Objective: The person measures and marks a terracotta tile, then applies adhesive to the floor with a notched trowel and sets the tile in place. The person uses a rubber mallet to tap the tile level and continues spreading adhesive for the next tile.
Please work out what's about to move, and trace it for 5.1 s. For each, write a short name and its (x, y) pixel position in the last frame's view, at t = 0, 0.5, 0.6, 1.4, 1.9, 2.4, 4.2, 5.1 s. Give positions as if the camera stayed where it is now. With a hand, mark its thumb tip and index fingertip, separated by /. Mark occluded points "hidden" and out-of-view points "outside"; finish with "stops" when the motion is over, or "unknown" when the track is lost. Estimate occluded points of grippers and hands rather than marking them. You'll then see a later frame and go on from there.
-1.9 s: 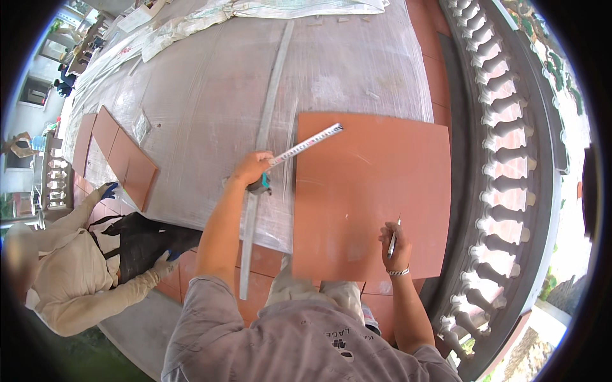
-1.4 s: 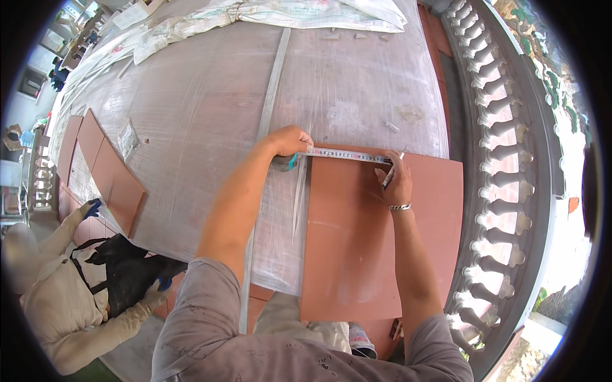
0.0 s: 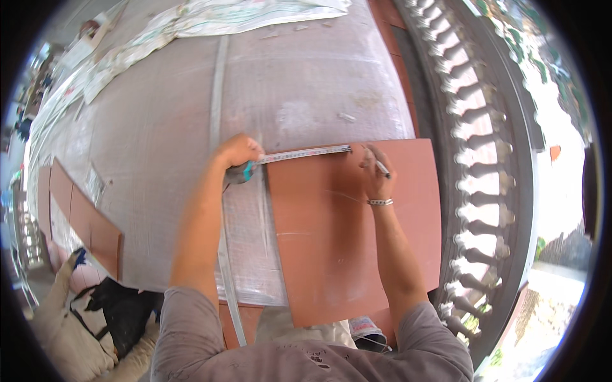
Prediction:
teal tape measure: (240, 173) (238, 172) (237, 172) (237, 170) (228, 176) (168, 190) (173, 197) (173, 197)
marker pen: (380, 166) (361, 162) (359, 163) (355, 165) (377, 175) (392, 288) (363, 346) (351, 341)
long metal straightedge: (218, 186) (218, 186) (218, 186) (218, 186) (218, 186) (218, 186) (369, 279) (361, 269)
left hand: (260, 159)/(261, 157) (255, 158)/(254, 158) (254, 158)/(253, 158) (253, 158)/(252, 159) (236, 153)/(238, 152) (172, 187)/(159, 181) (355, 248)/(337, 224) (343, 207)/(333, 176)
right hand: (368, 154)/(369, 149) (353, 153)/(356, 152) (352, 153)/(355, 152) (351, 157)/(352, 154) (369, 165)/(371, 166) (383, 280)/(385, 277) (359, 341)/(362, 336) (348, 335)/(350, 331)

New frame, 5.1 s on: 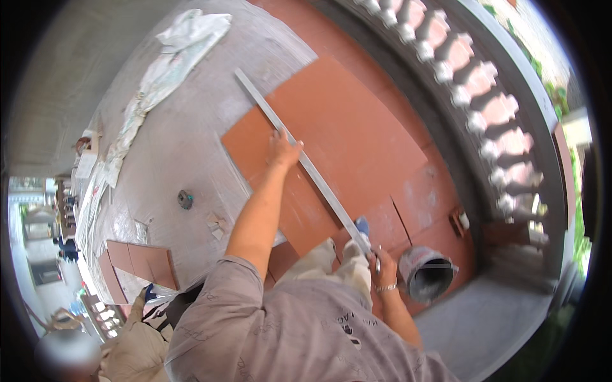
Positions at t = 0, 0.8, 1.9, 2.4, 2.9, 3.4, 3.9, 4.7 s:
marker pen: (378, 262) (378, 257) hidden (379, 258) (379, 257) (380, 258) (384, 256) (280, 99)
long metal straightedge: (312, 172) (314, 179) hidden (312, 172) (312, 172) (312, 173) (315, 179) (299, 151)

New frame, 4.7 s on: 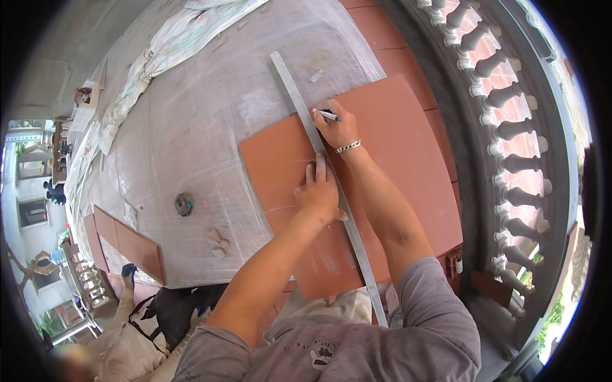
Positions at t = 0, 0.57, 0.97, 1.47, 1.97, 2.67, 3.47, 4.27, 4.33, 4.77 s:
marker pen: (328, 116) (320, 114) (340, 159) (370, 251) (384, 295) (327, 109) (379, 268) (369, 237) (371, 249) (377, 210)
long metal straightedge: (332, 181) (330, 177) (333, 186) (343, 208) (347, 219) (336, 188) (345, 213) (347, 214) (346, 214) (340, 199)
right hand: (317, 112)/(320, 110) (316, 113)/(318, 112) (336, 161)/(339, 160) (365, 249)/(369, 246) (380, 290)/(385, 291) (319, 109)/(322, 110) (373, 261)/(377, 264) (364, 235)/(368, 234) (367, 246)/(372, 246) (370, 207)/(374, 203)

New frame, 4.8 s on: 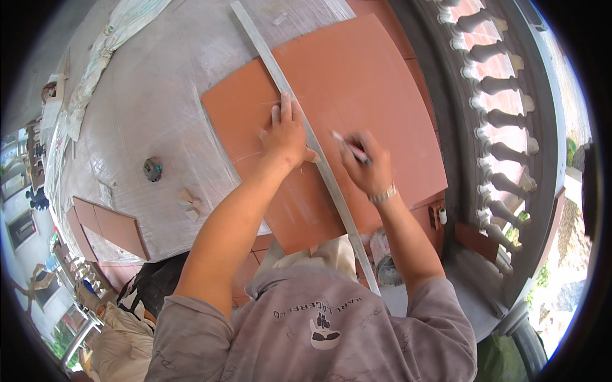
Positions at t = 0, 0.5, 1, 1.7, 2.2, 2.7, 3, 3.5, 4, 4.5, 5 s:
marker pen: (352, 149) (286, 54) (333, 151) (388, 251) (381, 250) (307, 210) (399, 212) (459, 133) (429, 106) (395, 111) (396, 106)
long metal straightedge: (311, 139) (296, 122) (311, 142) (327, 173) (308, 174) (148, 150) (159, 161) (161, 150) stops
left hand: (311, 159)/(292, 101) (314, 162)/(293, 102) (312, 156)/(292, 100) (309, 150)/(289, 95) (312, 202)/(298, 178) (220, 178)/(224, 173) (206, 187)/(206, 180) (274, 227)/(270, 223) (285, 217)/(277, 216) (287, 215)/(279, 213) (285, 220)/(279, 218)
right hand: (343, 146)/(348, 142) (280, 55)/(286, 55) (330, 150)/(335, 153) (378, 258)/(382, 253) (358, 264)/(367, 250) (287, 237)/(295, 215) (371, 221)/(385, 207) (433, 138)/(444, 129) (420, 101)/(419, 92) (384, 109)/(384, 107) (385, 104)/(390, 105)

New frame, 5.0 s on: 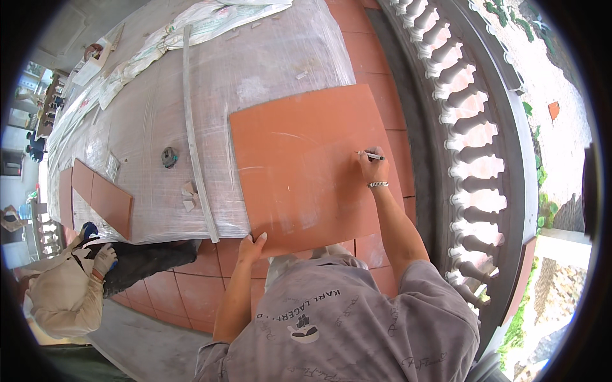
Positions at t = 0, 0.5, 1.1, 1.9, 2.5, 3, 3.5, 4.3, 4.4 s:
marker pen: (371, 155) (374, 158) (374, 152) (361, 160) (287, 174) (301, 180) (403, 177) (329, 141) (317, 139)
large square terracotta tile: (311, 169) (307, 169) (306, 167) (310, 169) (315, 166) (316, 165) (318, 168) (200, 189) (192, 195)
left hand: (264, 235)/(259, 234) (263, 235)/(258, 235) (263, 235)/(259, 236) (265, 235)/(259, 232) (268, 234)/(261, 235) (269, 233)/(263, 233) (261, 228)/(262, 230) (181, 296)/(183, 286) (177, 300)/(179, 290)
right hand: (362, 152)/(367, 154) (364, 155)/(369, 160) (365, 149)/(369, 152) (350, 157)/(353, 160) (281, 175)/(284, 174) (292, 180)/(293, 179) (398, 169)/(402, 174) (314, 140)/(317, 141) (300, 139)/(303, 140)

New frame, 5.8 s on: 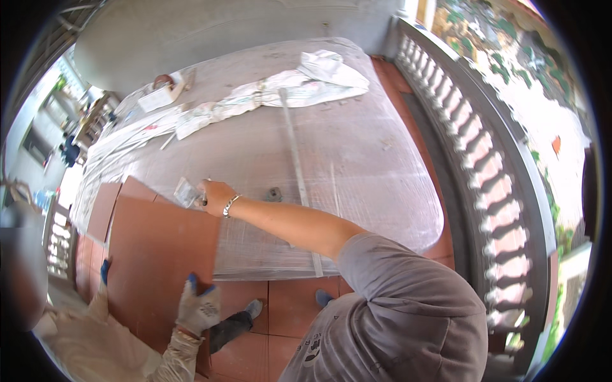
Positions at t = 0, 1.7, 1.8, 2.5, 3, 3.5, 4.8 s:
pointed metal trowel: hidden hidden hidden (396, 379) (396, 379) (383, 371) outside
left hand: (189, 276)/(202, 294) (418, 248)/(411, 247) (422, 248)/(415, 246) (456, 266)/(450, 262) (451, 333)/(446, 328) (446, 347)/(438, 345) (432, 364)/(422, 360)
right hand: (201, 204)/(206, 192) (405, 336)/(401, 337) (405, 337)/(401, 337) (394, 361)/(389, 359) (370, 375)/(366, 373) (371, 360)/(368, 364) outside

